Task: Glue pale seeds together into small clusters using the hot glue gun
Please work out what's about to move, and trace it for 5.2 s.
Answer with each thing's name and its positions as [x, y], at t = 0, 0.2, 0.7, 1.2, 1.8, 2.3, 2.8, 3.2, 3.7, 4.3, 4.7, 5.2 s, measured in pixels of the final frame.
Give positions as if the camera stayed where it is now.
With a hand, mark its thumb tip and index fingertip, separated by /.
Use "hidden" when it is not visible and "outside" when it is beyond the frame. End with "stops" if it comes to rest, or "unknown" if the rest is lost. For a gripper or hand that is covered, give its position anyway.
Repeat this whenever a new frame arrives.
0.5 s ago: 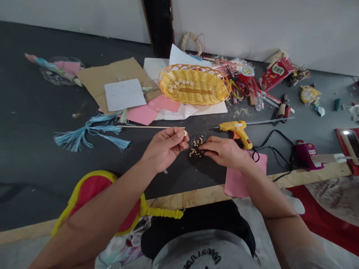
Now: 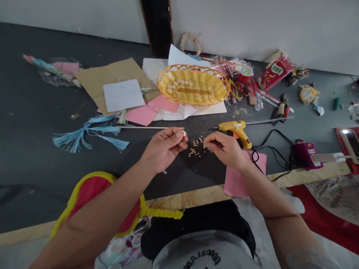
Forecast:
yellow hot glue gun: [237, 129] [237, 129] [237, 129] [237, 129] [237, 129] [237, 129] [249, 118] [225, 130] [219, 135] stops
right hand: [206, 143]/[204, 145] [207, 143]/[203, 143] [207, 141]/[204, 136] [210, 138]/[206, 135] [231, 133]/[228, 123] [239, 139]/[241, 136] [246, 134]/[238, 127] [233, 137]/[223, 134] [227, 145]/[220, 134] [225, 145]/[219, 134] stops

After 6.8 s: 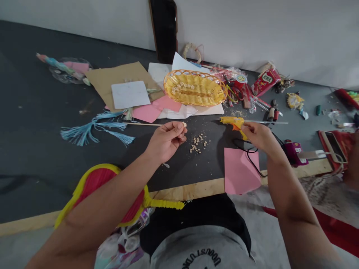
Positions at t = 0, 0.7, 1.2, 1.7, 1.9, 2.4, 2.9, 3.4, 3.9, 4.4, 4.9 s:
small cluster of pale seeds: [185, 125] [185, 125] [195, 135] [196, 136] [196, 135] [196, 137] [196, 137] [198, 142] [200, 140] [199, 141] [198, 143]
left hand: [187, 126]/[182, 129] [187, 127]/[182, 130] [196, 134]/[193, 138] [198, 136]/[194, 139] [197, 136]/[194, 139] [197, 136]/[194, 139] [197, 136]/[193, 141] [200, 140]/[193, 145] [199, 138]/[197, 142] [200, 140]/[196, 144] [200, 141]/[194, 146]
right hand: [240, 127]/[240, 125] [193, 148]/[192, 150] [200, 137]/[198, 139] [200, 138]/[198, 139] [200, 138]/[199, 139] [200, 139]/[198, 141] [200, 141]/[199, 139] [197, 145]/[195, 139] [198, 143]/[198, 139] stops

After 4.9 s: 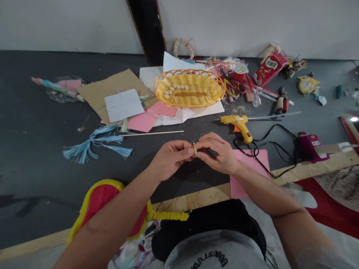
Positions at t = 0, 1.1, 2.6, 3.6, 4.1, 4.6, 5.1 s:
small cluster of pale seeds: [195, 151] [207, 135] [211, 133] [195, 151] [195, 152] [196, 152] [190, 144]
left hand: [196, 150]/[192, 155] [192, 147]/[189, 151] [196, 156]/[194, 148] [197, 152]/[193, 156] [196, 151]/[193, 154] [197, 151]/[194, 155] [191, 145]/[191, 145]
right hand: [195, 153]/[194, 150] [208, 138]/[207, 134] [212, 136]/[210, 132] [196, 154]/[193, 150] [196, 155]/[194, 150] [196, 155]/[194, 151] [199, 152]/[196, 144]

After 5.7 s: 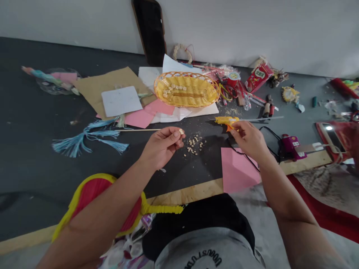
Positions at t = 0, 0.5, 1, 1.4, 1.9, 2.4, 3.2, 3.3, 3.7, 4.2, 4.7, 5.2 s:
yellow hot glue gun: [230, 123] [231, 123] [228, 121] [219, 127] [214, 130] stops
right hand: [231, 131]/[231, 128] [236, 132]/[235, 132] [234, 128]/[222, 131] [225, 133]/[213, 141] [222, 136]/[215, 148] [221, 138]/[215, 146] [220, 139]/[216, 148] [221, 139]/[217, 148] [220, 139]/[215, 144] [220, 139]/[216, 145] [221, 139]/[216, 147] [220, 138]/[216, 149]

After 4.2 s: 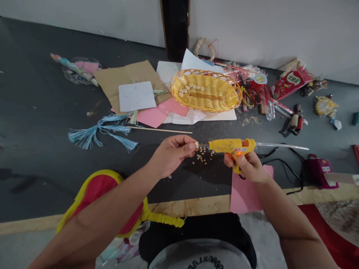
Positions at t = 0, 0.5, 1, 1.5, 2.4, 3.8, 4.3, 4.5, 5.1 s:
yellow hot glue gun: [234, 148] [234, 148] [233, 148] [249, 137] stops
small cluster of pale seeds: [196, 144] [196, 144] [196, 144] [194, 140] [194, 141] [204, 152] stops
left hand: [198, 145]/[196, 146] [197, 145]/[195, 145] [197, 145]/[195, 145] [196, 143]/[192, 143] [196, 144]/[192, 143] [206, 154]/[203, 156] stops
right hand: [239, 156]/[231, 159] [239, 156]/[231, 162] [238, 155]/[231, 165] [253, 137]/[244, 145] [206, 152]/[204, 154] [208, 153]/[205, 155] [210, 153]/[207, 155] [209, 154]/[205, 156] [208, 159]/[207, 151]

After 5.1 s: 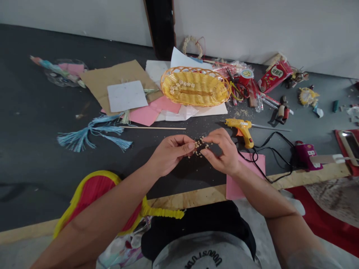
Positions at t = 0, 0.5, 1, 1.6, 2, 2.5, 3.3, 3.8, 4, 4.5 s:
yellow hot glue gun: [241, 127] [241, 127] [241, 127] [241, 126] [249, 120] [232, 128] [227, 138] stops
small cluster of pale seeds: [196, 145] [199, 147] [197, 144] [196, 144] [193, 140] [190, 138] stops
left hand: [198, 145]/[194, 149] [198, 146]/[195, 151] [199, 145]/[195, 149] [197, 145]/[195, 145] [194, 142]/[191, 143] [191, 139]/[189, 141] stops
right hand: [202, 150]/[200, 142] [198, 151]/[197, 146] [210, 142]/[208, 134] [247, 138]/[249, 139] [249, 134]/[249, 132] [235, 139]/[225, 140] [233, 147]/[226, 158] stops

